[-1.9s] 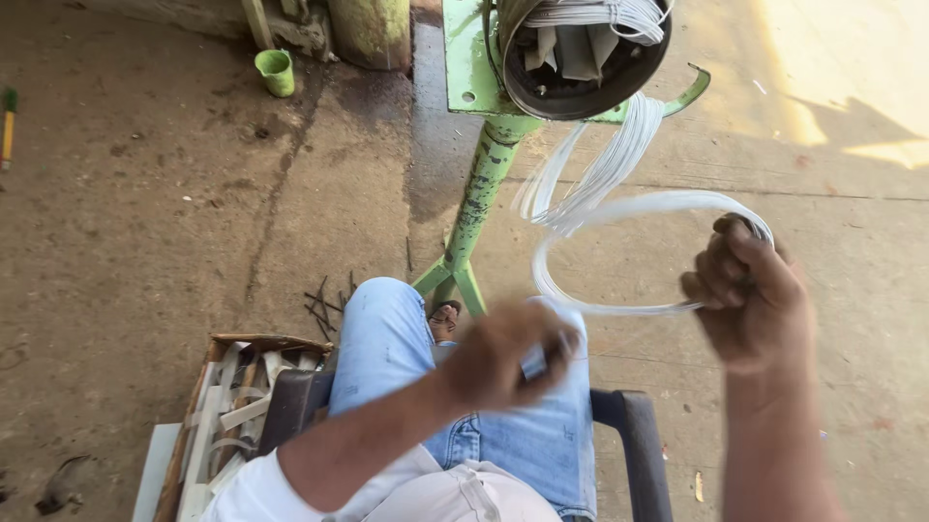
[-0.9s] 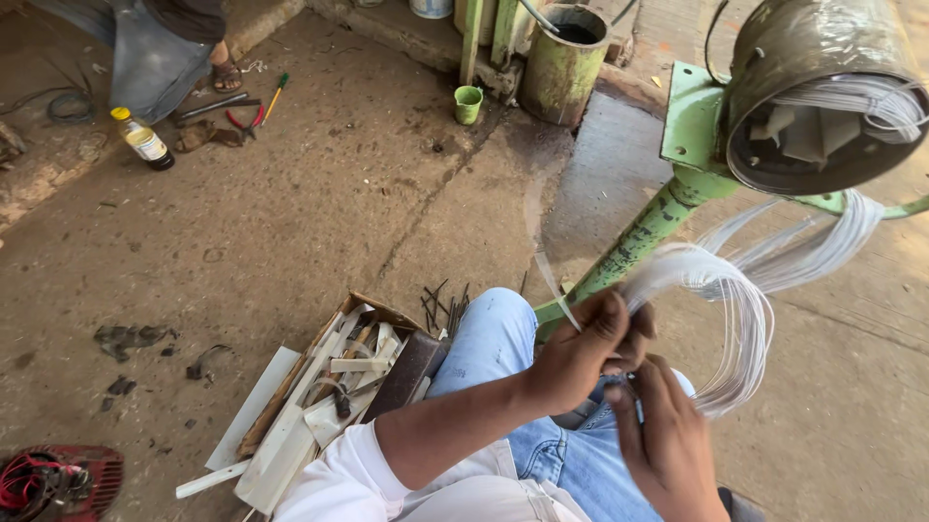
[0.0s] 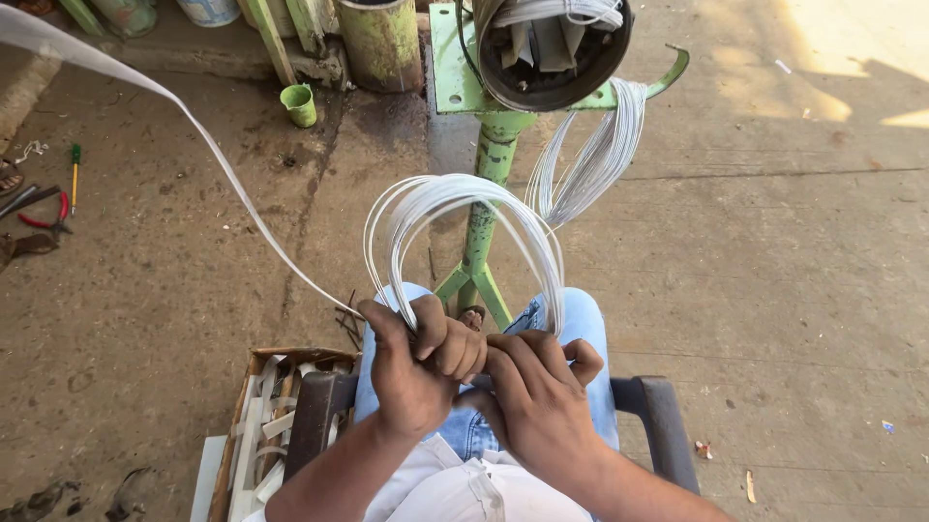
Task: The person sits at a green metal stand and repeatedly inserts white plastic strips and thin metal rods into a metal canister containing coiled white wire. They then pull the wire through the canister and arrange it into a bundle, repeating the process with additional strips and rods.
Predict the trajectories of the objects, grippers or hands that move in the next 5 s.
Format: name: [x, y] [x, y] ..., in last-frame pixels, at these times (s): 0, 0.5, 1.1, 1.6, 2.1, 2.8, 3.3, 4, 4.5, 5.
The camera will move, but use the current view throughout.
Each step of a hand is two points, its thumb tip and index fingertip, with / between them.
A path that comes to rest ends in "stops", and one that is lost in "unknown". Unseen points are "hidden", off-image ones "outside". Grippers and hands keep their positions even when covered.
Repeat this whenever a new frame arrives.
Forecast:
coil of white wire: [464, 261] [475, 298] [603, 263] [536, 313] [495, 258] [495, 286] [522, 238] [525, 168] [577, 144] [595, 115]
metal canister: [552, 43] [552, 43] [552, 43] [552, 43] [552, 43] [552, 43] [552, 43] [552, 43] [520, 10] outside
left hand: [362, 307]/[425, 352] [367, 309]/[405, 380] [457, 278]/[460, 264] [494, 286]/[543, 225] [426, 222]/[481, 156] [485, 270]/[513, 219] [491, 205]/[546, 188] [481, 143]/[516, 190] outside outside
right hand: [470, 399]/[482, 355] [519, 397]/[522, 385] [640, 273]/[622, 266] [576, 297]/[563, 285] [539, 288]/[598, 248] [521, 334]/[539, 279] [530, 289]/[485, 260] [545, 234]/[501, 201] [584, 197]/[565, 145] [606, 178]/[585, 112]

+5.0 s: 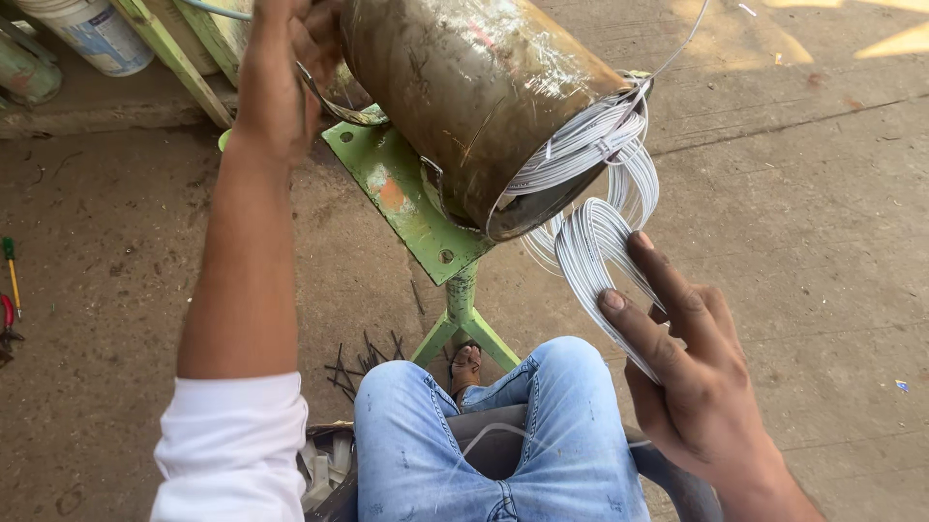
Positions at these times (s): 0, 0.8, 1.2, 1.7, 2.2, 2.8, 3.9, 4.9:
coil of white wire: [610, 276] [642, 249] [635, 257] [624, 261] [593, 240] [581, 229] [599, 234] [545, 301]
left hand: [279, 3]/outside outside outside outside outside outside outside [410, 88]/[430, 20]
right hand: [631, 340]/[602, 295] [654, 321]/[642, 259] [646, 329]/[633, 272] [636, 333]/[623, 276] [632, 299]/[598, 232] [640, 270]/[562, 221] [584, 268]/[509, 215] [564, 258]/[551, 176]

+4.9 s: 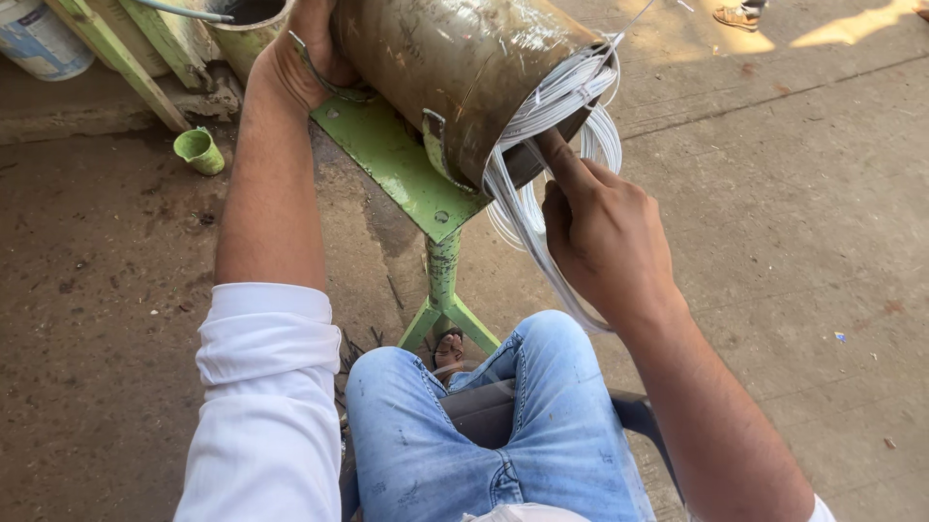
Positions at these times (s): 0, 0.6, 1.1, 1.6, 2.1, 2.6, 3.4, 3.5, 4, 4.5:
coil of white wire: [540, 232] [542, 231] [559, 204] [562, 195] [565, 197] [564, 185] [602, 138] [602, 144] [577, 151] [548, 214]
metal canister: [467, 75] [475, 79] [466, 55] [458, 46] [458, 58] [454, 52] [474, 45] [511, 82] stops
left hand: [395, 56]/outside [391, 64]/outside outside outside outside outside outside outside outside/[593, 23] outside/[600, 32]
right hand: [554, 192]/[539, 117] [566, 176]/[545, 125] [575, 153]/[551, 105] [581, 127]/[550, 94] [591, 132]/[552, 96] [609, 141]/[570, 87] [553, 207]/[535, 138] [549, 217]/[527, 148] [509, 212]/[489, 142] [537, 266]/[522, 189]

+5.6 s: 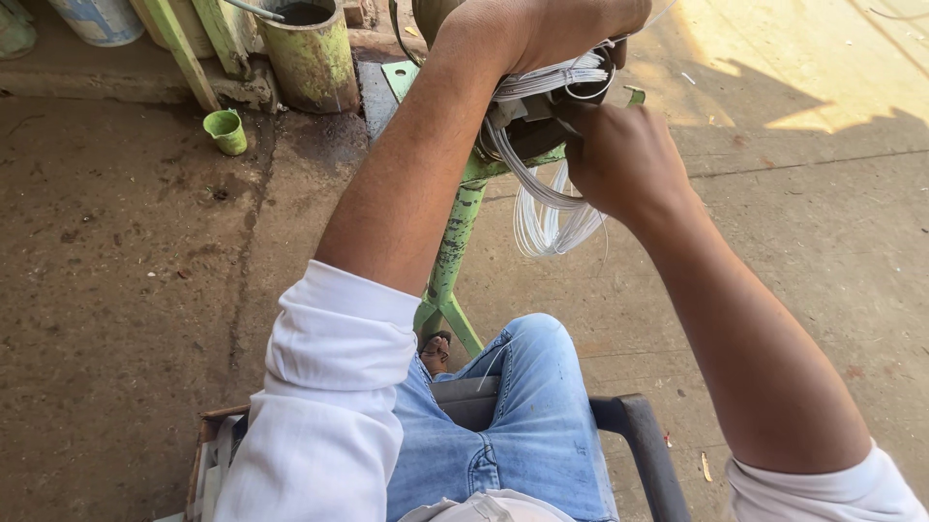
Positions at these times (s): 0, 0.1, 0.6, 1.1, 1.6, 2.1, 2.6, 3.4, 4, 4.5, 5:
coil of white wire: [534, 171] [535, 168] [549, 132] [532, 161] [516, 137] [522, 140] [527, 142] [556, 130] hidden hidden hidden
metal canister: [532, 68] [531, 68] [542, 68] [539, 61] [537, 68] [537, 68] [513, 48] [555, 73] [544, 65] [567, 71] [567, 71]
right hand: [579, 139]/[557, 104] [567, 135]/[548, 103] [501, 179]/[506, 160] [506, 146]/[519, 130] [552, 178]/[557, 138] [548, 161]/[554, 140] [548, 193]/[546, 150] [630, 156]/[621, 131] [539, 150]/[555, 104] [570, 190]/[567, 149] [581, 175]/[567, 149]

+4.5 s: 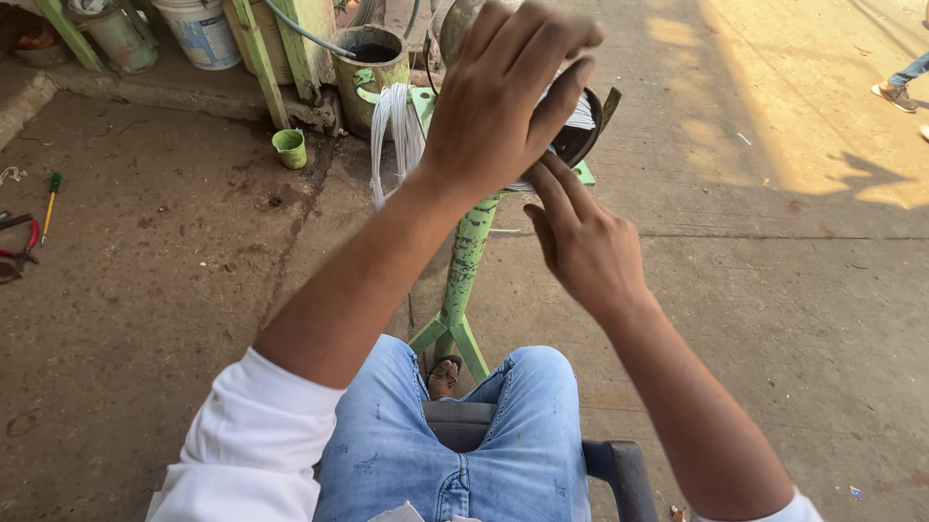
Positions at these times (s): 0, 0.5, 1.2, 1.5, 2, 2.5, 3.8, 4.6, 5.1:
coil of white wire: hidden hidden hidden hidden [526, 176] [503, 165] hidden hidden hidden
metal canister: [530, 90] [530, 90] [530, 90] [530, 90] [530, 90] [521, 95] [506, 87] [507, 106] [507, 106]
left hand: [585, 78]/[578, 55] [490, 210]/[515, 170] [476, 202]/[493, 168] [482, 201]/[491, 170] [488, 206]/[498, 152] [375, 67]/[343, 42] [465, 181]/[483, 142] [472, 187]/[488, 167] [474, 197]/[480, 151]
right hand: [535, 207]/[533, 166] [551, 195]/[538, 168] [502, 201]/[523, 164] [510, 188]/[534, 153] [523, 194]/[533, 161] [517, 225]/[527, 176] [512, 196]/[509, 142] [506, 190]/[510, 168] [511, 169]/[513, 151]

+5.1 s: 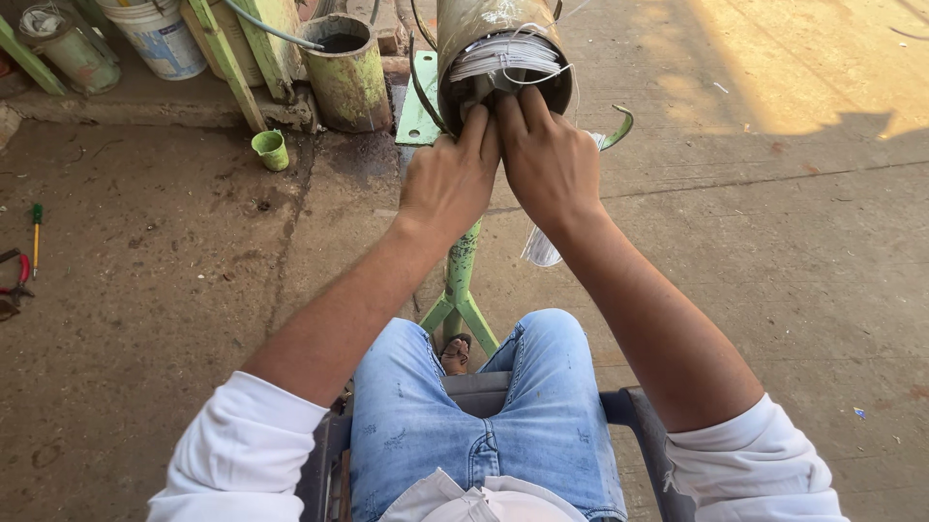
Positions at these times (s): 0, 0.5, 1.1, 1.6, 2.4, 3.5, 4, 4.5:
white plastic strips: [493, 87] [493, 89] [482, 92] [488, 87] [376, 292] [335, 350] [341, 351] [321, 304]
thin dark rod: hidden hidden hidden hidden hidden [349, 322] [349, 322] [345, 289]
left hand: [476, 160]/[477, 113] [473, 159]/[490, 119] [488, 155]/[494, 127] [480, 98]/[473, 92] [433, 343]/[415, 339] [346, 346]/[348, 349] [353, 351]/[345, 350] [345, 300]/[348, 308]
right hand: [510, 125]/[511, 107] [508, 163]/[509, 123] [517, 130]/[517, 92] [524, 101]/[525, 104] [448, 328]/[436, 307] unknown

